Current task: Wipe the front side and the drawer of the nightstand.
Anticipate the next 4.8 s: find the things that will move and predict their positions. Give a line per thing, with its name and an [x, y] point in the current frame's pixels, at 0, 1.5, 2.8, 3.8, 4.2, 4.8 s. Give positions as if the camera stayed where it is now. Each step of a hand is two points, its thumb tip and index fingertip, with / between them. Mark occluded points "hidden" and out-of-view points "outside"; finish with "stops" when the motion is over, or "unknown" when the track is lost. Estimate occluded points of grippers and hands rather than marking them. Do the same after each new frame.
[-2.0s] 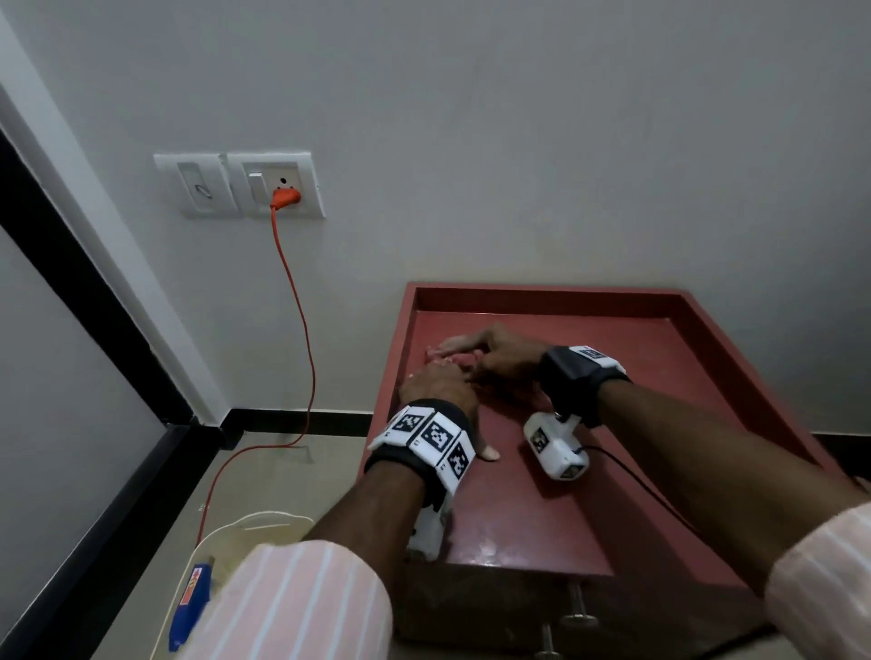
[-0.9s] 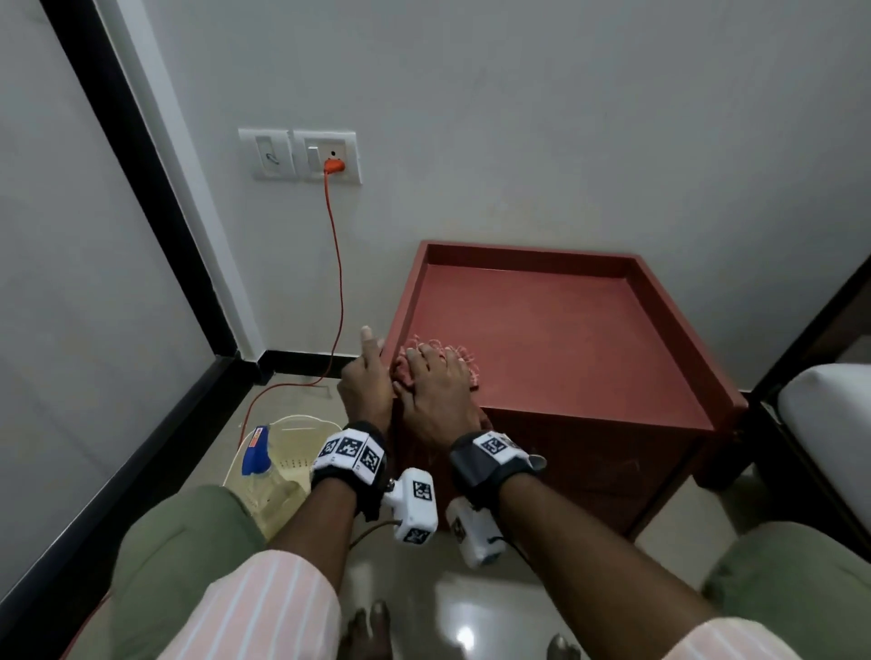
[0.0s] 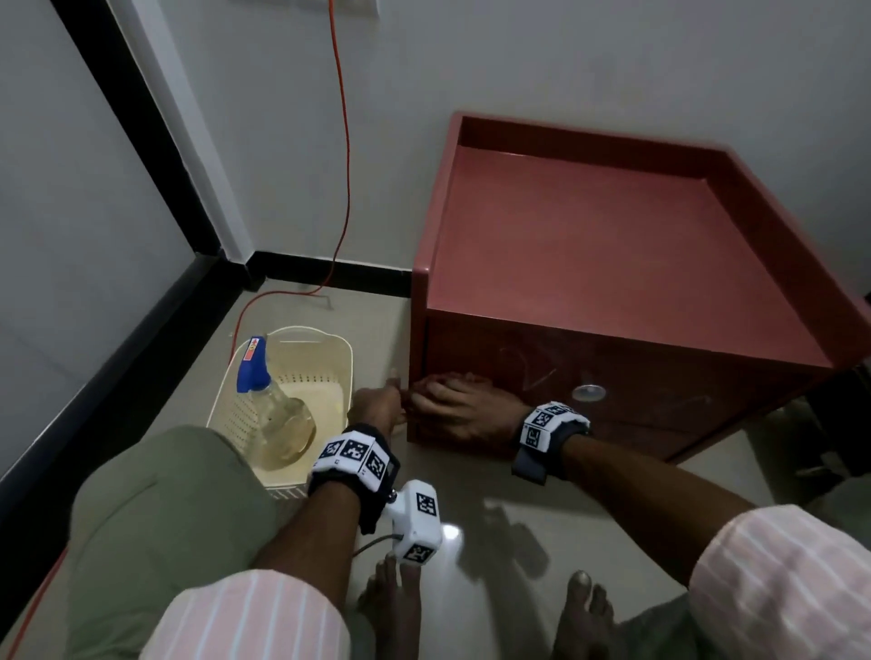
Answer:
red checked rag: [442, 395] [504, 409] [516, 353] [618, 427] [645, 379] [742, 395]
left hand: [398, 371]/[402, 397] [446, 396]/[440, 416] [500, 440]/[481, 441] [532, 435]/[507, 445] [578, 395]/[564, 399] [623, 373]/[608, 397]
right hand: [438, 413]/[425, 405] [518, 441]/[504, 429] [537, 393]/[520, 377] [618, 456]/[642, 426] [635, 399]/[661, 369] [725, 406]/[788, 383]

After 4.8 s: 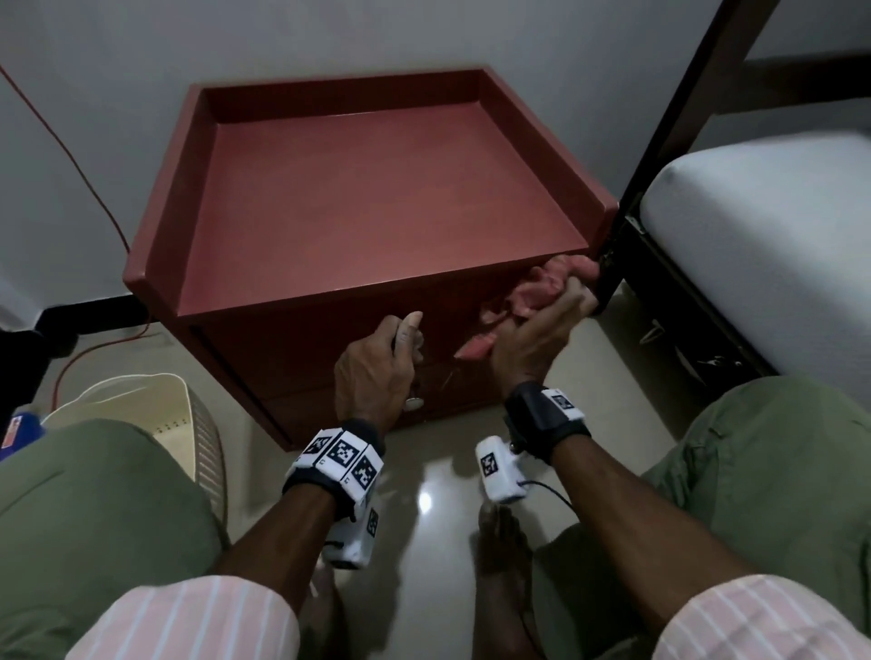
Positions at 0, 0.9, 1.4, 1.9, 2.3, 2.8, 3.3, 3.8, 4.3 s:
red checked rag: [533, 297] [504, 338] [422, 328] [376, 347] [382, 347] [378, 348] [389, 354] [449, 350] [494, 334]
left hand: [414, 315]/[418, 341] [429, 383]/[425, 381] [379, 392]/[366, 394] [356, 397]/[349, 398] [384, 390]/[375, 396] [373, 400]/[366, 402] [387, 395]/[370, 397] [410, 389]/[403, 395] [431, 403]/[423, 423]
right hand: [525, 312]/[562, 273] [499, 356]/[537, 326] [427, 347]/[438, 309] [378, 372]/[379, 331] [399, 398]/[379, 357] [383, 362]/[376, 344] [398, 371]/[391, 341] [452, 355]/[480, 329] [499, 364]/[513, 327]

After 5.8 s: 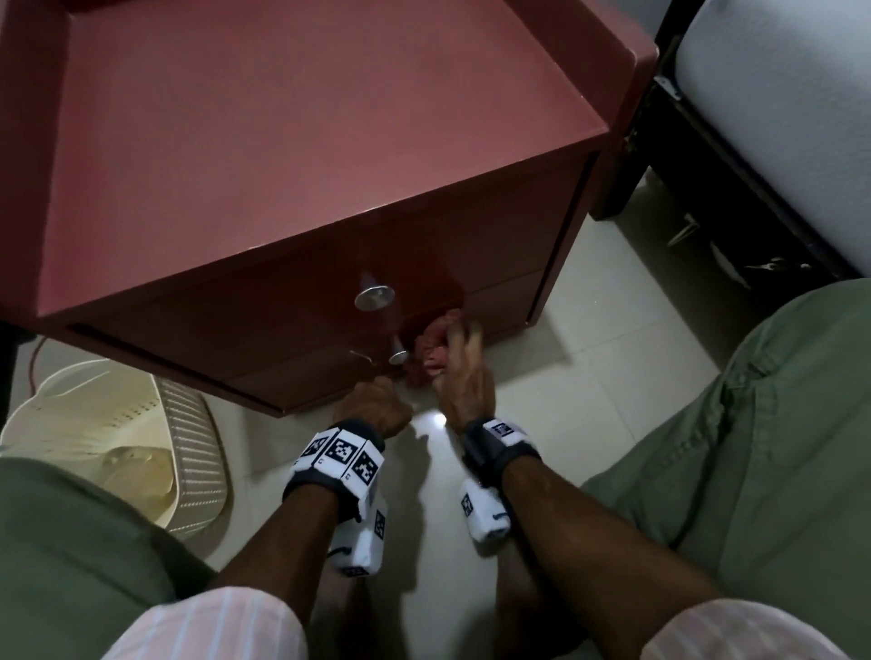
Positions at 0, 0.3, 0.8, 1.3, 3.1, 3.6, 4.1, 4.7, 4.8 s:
red checked rag: [434, 346] [500, 315] [505, 327] [480, 334] [268, 395] [341, 379] [268, 411] [341, 362] [338, 358]
left hand: [413, 409]/[394, 412] [435, 401]/[416, 412] [422, 404]/[407, 429] [365, 425]/[358, 431] [297, 463]/[283, 469] [319, 446]/[305, 448] [312, 473]/[303, 469] [341, 397]/[343, 415] [338, 394]/[337, 402]
right hand: [446, 369]/[449, 325] [480, 337]/[524, 309] [525, 333]/[545, 314] [484, 353]/[513, 336] [286, 405]/[278, 398] [355, 396]/[332, 386] [307, 389]/[290, 374] [369, 395]/[361, 391] [366, 384]/[358, 382]

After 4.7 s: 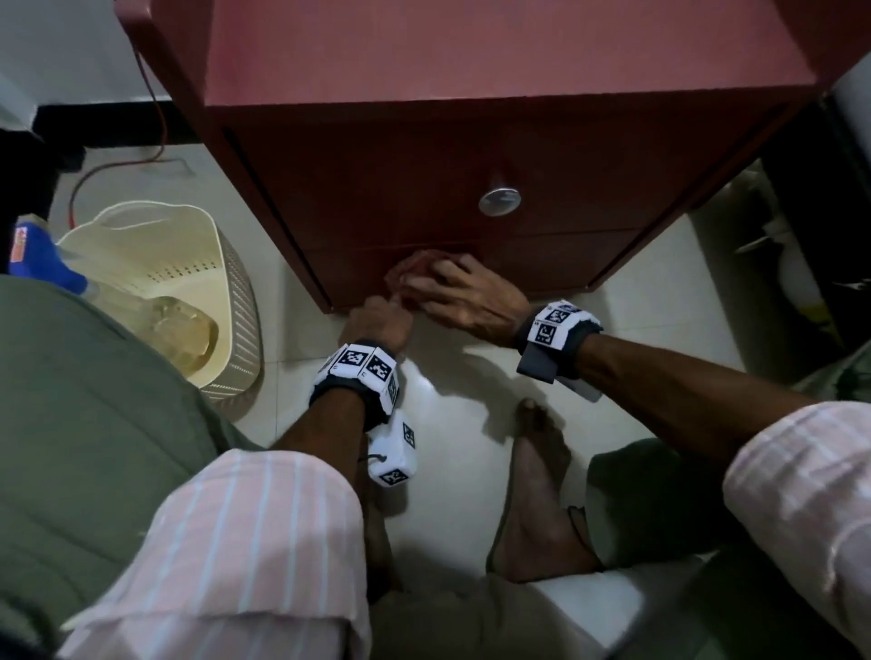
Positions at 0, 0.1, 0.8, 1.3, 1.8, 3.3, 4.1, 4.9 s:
red checked rag: [419, 271] [419, 265] [465, 288] [466, 282] [455, 292] [542, 286] [460, 304] [399, 319]
left hand: [407, 305]/[397, 326] [406, 302]/[396, 312] [422, 300]/[406, 329] [411, 298]/[401, 334] [408, 308]/[401, 332] [425, 314]/[403, 338] [345, 341]/[330, 350] [345, 344]/[325, 373]
right hand: [439, 309]/[429, 305] [441, 298]/[431, 295] [466, 323]/[482, 286] [470, 301]/[502, 286] [448, 266]/[462, 282] [525, 290]/[543, 285] [453, 299]/[470, 298] [396, 316]/[404, 310]

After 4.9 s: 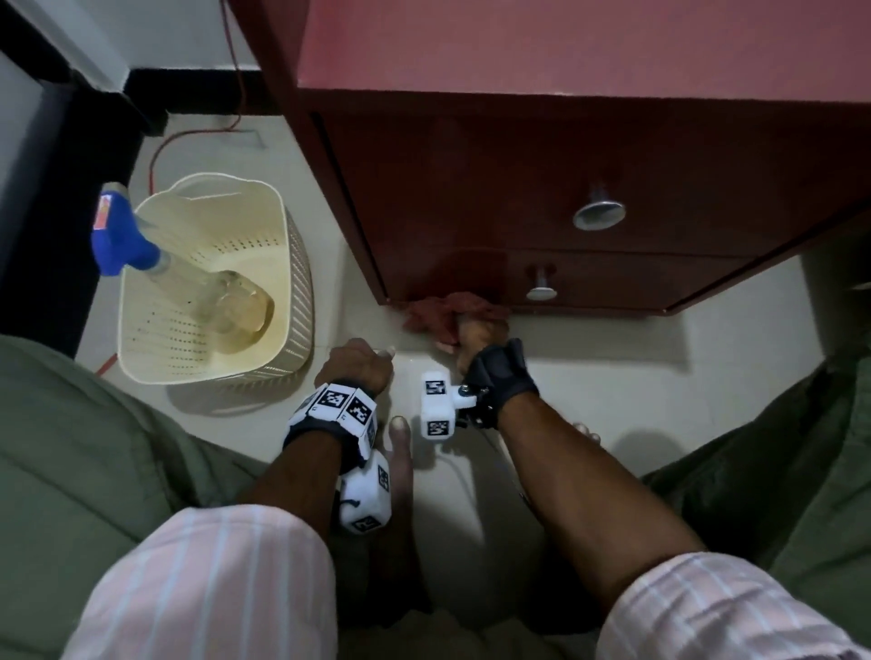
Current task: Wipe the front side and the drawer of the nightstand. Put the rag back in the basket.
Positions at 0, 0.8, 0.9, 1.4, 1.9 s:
red checked rag: [449, 314] [230, 237] [225, 250] [206, 233] [206, 233]
left hand: [397, 341]/[373, 366] [366, 337]/[358, 316] [371, 322]/[365, 307] [605, 10]/outside [594, 53]/[567, 56]
right hand: [452, 316]/[460, 310] [191, 234]/[188, 209] [202, 242]/[194, 226] outside outside

